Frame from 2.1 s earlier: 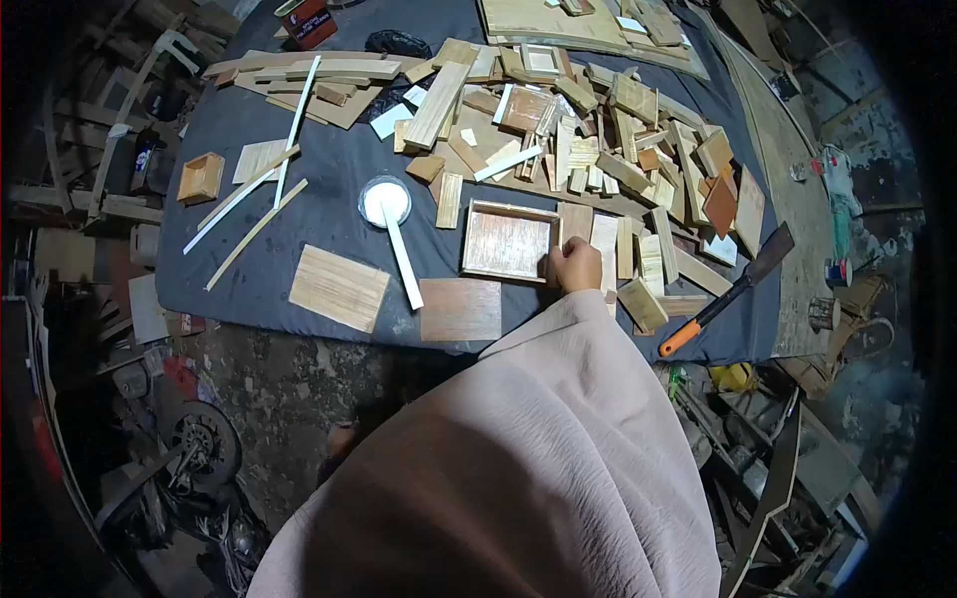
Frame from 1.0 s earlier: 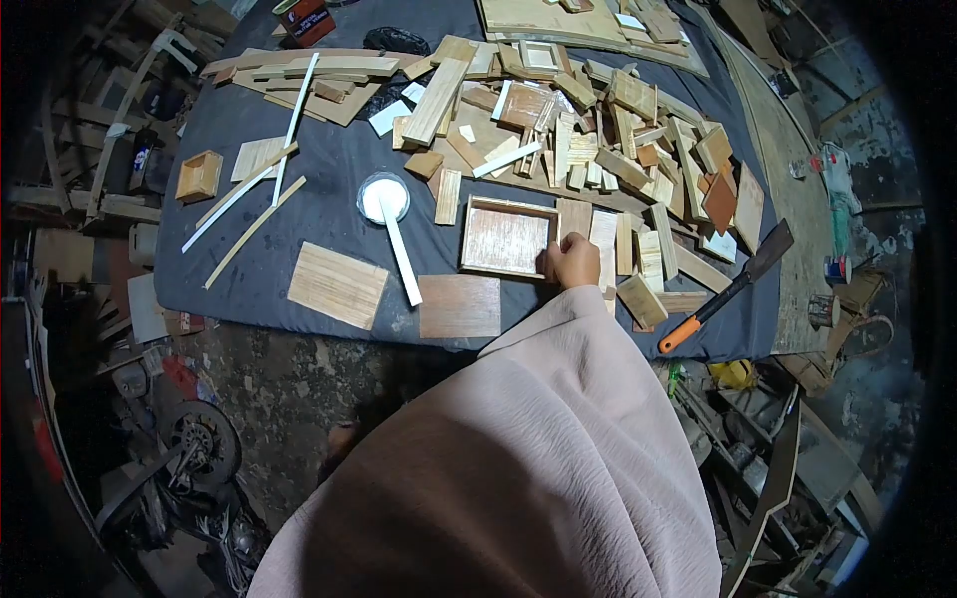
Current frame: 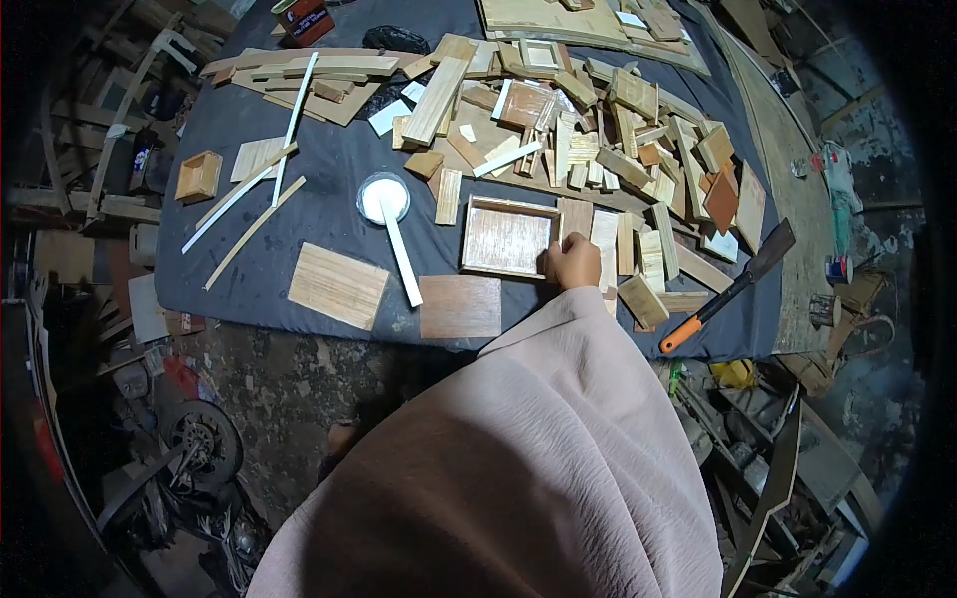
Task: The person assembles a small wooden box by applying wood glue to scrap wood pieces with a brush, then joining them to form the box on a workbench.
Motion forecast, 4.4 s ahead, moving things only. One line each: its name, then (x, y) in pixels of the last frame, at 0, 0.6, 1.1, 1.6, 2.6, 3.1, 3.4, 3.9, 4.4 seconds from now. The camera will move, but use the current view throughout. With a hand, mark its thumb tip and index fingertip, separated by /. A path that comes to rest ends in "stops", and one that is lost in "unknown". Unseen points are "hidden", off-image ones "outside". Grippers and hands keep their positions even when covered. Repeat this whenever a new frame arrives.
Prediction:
left hand: (357, 421)/(354, 428) (356, 421)/(353, 425) (358, 420)/(355, 426) (353, 416)/(344, 422) (318, 379)/(309, 387) (321, 390)/(315, 399) (322, 391)/(318, 402) (329, 405)/(328, 418) (342, 393)/(342, 406)
right hand: (556, 245)/(564, 248) (557, 239)/(567, 245) (557, 237)/(568, 245) (594, 288)/(593, 286) (571, 233)/(564, 224) (553, 217)/(553, 213) (557, 219)/(557, 215) (570, 268)/(569, 268) (560, 266)/(568, 261)

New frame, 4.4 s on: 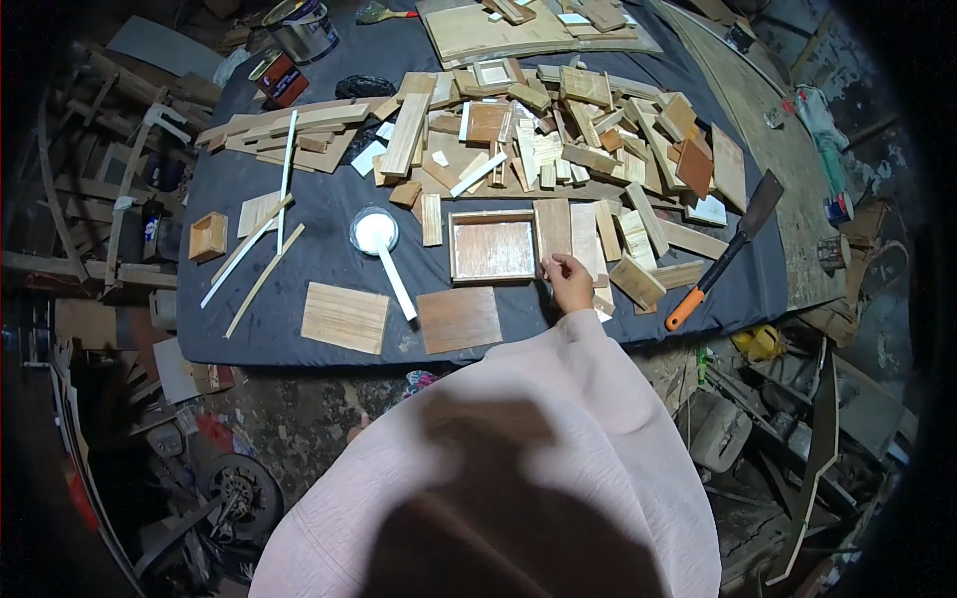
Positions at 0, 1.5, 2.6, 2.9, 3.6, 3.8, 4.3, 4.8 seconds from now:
left hand: (364, 420)/(364, 433) (577, 347)/(549, 296) (543, 347)/(552, 357) (586, 387)/(602, 351) outside outside (215, 539)/(221, 524) (198, 591)/(203, 584)
right hand: (545, 263)/(553, 258) (595, 332)/(568, 320) (634, 394)/(629, 391) (596, 350)/(612, 323) (772, 296)/(770, 290) (765, 251)/(760, 245) outside outside

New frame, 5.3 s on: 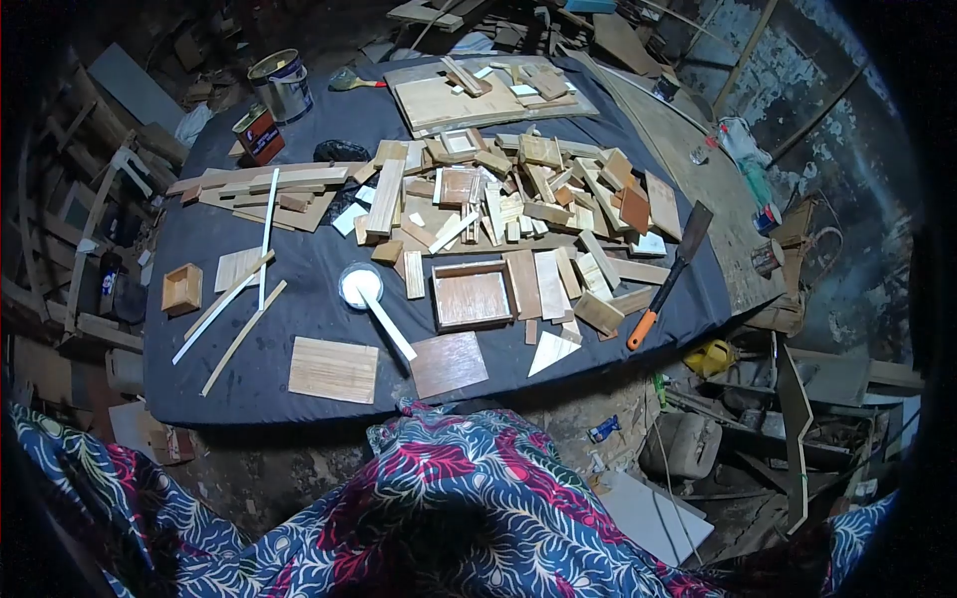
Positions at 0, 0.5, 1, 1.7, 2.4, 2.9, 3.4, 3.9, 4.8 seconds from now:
reddish-brown rectangular wood panel: (447, 363) (447, 363) (447, 363) (442, 363) (456, 381) (447, 362) stops
pale triangular wood piece: (550, 350) (550, 350) (550, 350) (550, 350) (550, 350) (550, 350) (550, 350) (542, 359) (450, 347)
right hand: (729, 566)/(714, 542) (773, 533)/(772, 500) unknown

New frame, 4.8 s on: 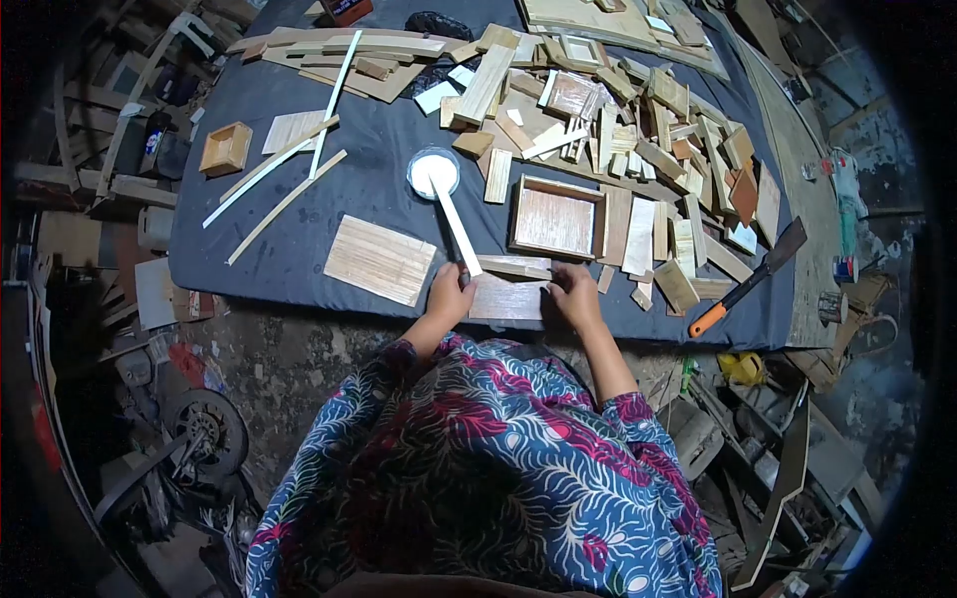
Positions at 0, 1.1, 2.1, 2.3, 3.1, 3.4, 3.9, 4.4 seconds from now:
right hand: (548, 286)/(555, 266) (547, 269)/(550, 258) (551, 269)/(554, 260) (549, 269)/(552, 259) (550, 291)/(552, 285) stops

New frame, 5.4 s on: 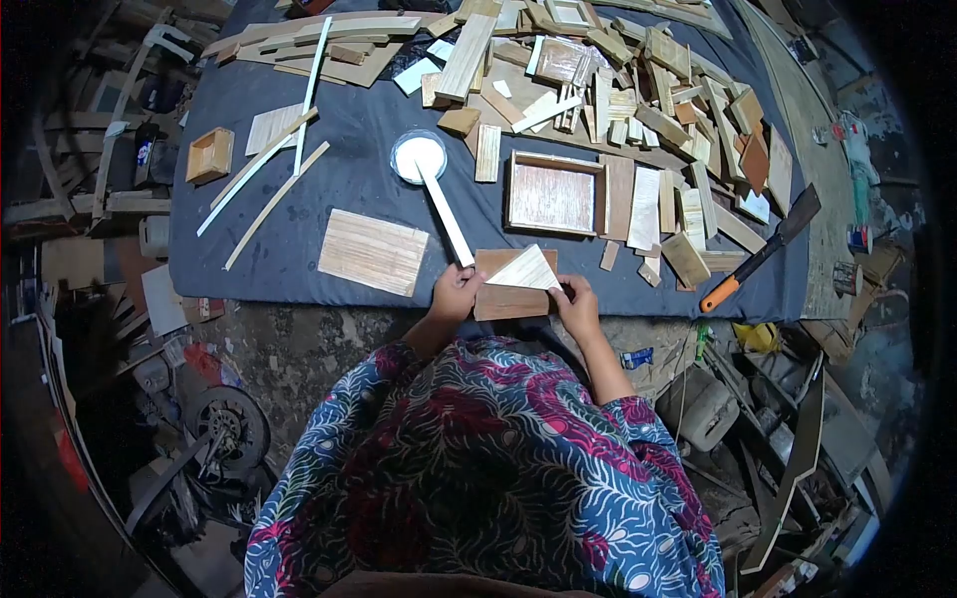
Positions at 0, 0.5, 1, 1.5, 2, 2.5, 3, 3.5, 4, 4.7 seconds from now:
pale triangular wood piece: (528, 271) (532, 267) (517, 254) (517, 251) stops
left hand: (482, 274)/(478, 265) (477, 269)/(474, 254) (477, 261)/(474, 243) (477, 254)/(474, 240) (478, 249)/(474, 238) (474, 253)/(471, 238) (480, 303)/(472, 265) (480, 307)/(474, 266) (480, 306)/(471, 264) (459, 310)/(465, 281)
right hand: (553, 289)/(558, 281) (554, 290)/(559, 274) (551, 262)/(552, 250) (557, 265)/(564, 254) (556, 256)/(561, 251) (565, 261)/(569, 254) (550, 317)/(559, 270) (549, 305)/(560, 261) (550, 305)/(564, 264) (575, 316)/(587, 306)

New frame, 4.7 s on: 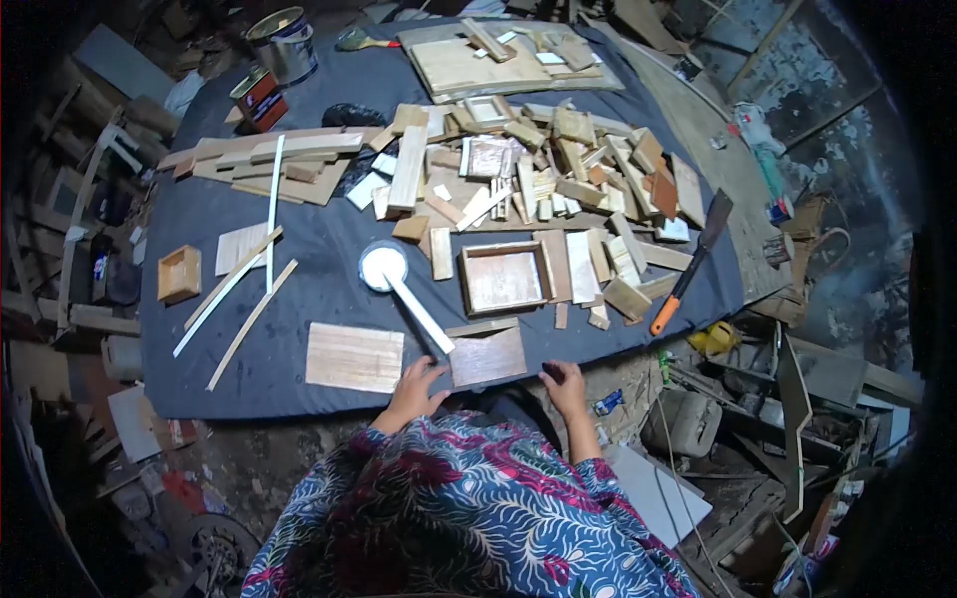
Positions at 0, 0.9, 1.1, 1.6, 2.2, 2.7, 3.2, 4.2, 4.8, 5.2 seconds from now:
tan wood offcut: hidden hidden hidden hidden (577, 176) (530, 173) (536, 322) (523, 359) (492, 377) (487, 377)
whitish tapered wood piece: (526, 187) (526, 187) (526, 187) (526, 187) (526, 187) (516, 181) (532, 353) (462, 374) (449, 387) (447, 384)
left hand: (446, 393)/(445, 367) (461, 384)/(447, 361) (462, 389)/(446, 372) (457, 441)/(449, 437) (462, 421)/(455, 421) (456, 429)/(449, 425) (491, 382)/(489, 375) (461, 370)/(455, 371) (444, 378)/(444, 376) (443, 374)/(445, 371)
right hand: (545, 374)/(553, 362) (653, 259)/(653, 257) (645, 238)/(645, 237) (603, 162)/(595, 149) (587, 183)/(579, 179) (527, 192)/(539, 189) (536, 351)/(541, 345) (531, 373)/(534, 365) (508, 377)/(500, 372) (505, 376)/(499, 370)

